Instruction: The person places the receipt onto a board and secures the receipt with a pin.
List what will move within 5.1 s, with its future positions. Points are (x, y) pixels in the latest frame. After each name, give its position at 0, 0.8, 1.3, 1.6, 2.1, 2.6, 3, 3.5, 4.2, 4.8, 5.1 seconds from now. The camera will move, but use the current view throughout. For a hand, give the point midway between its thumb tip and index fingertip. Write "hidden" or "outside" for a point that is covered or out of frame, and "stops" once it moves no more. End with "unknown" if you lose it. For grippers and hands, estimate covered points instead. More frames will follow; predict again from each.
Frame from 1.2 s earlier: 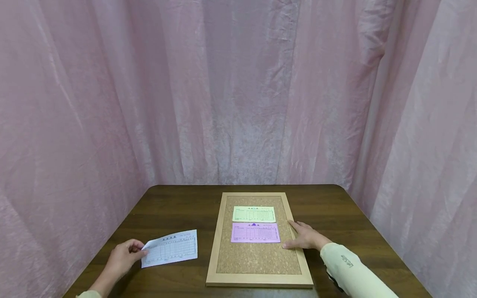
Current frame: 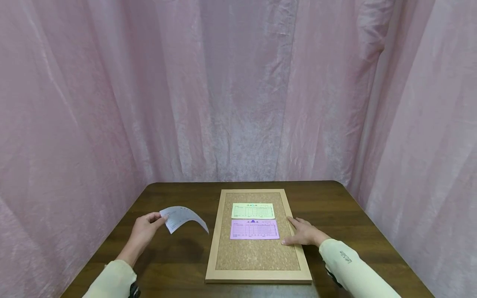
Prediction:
white paper receipt: (184, 216) (204, 203) (215, 205) (224, 209) (236, 219) (246, 233) (254, 242) (256, 249) stops
left hand: (165, 218) (182, 209) (193, 210) (201, 213) (213, 220) (222, 228) (229, 236) (232, 242) (232, 244) (230, 243) (228, 240)

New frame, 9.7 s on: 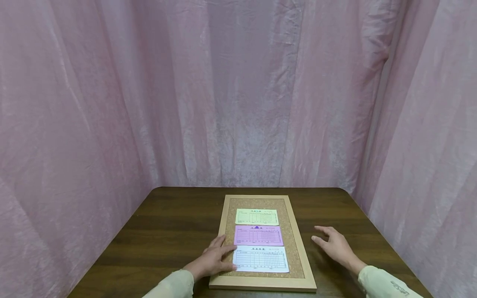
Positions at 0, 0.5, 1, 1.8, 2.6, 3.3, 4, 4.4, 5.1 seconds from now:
right hand: (311, 231) (315, 229) (320, 229) (322, 232) (317, 237) (316, 239) (316, 239) (316, 238) (316, 233)

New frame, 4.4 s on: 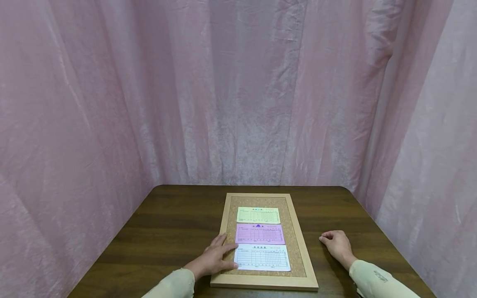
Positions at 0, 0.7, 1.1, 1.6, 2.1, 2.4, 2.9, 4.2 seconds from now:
small pink push pin: (320, 238) (320, 234) (313, 229) (302, 227) (291, 228) (285, 230) (278, 233) (266, 241)
right hand: (318, 237) (317, 232) (311, 228) (300, 225) (289, 226) (283, 229) (276, 233) (262, 241)

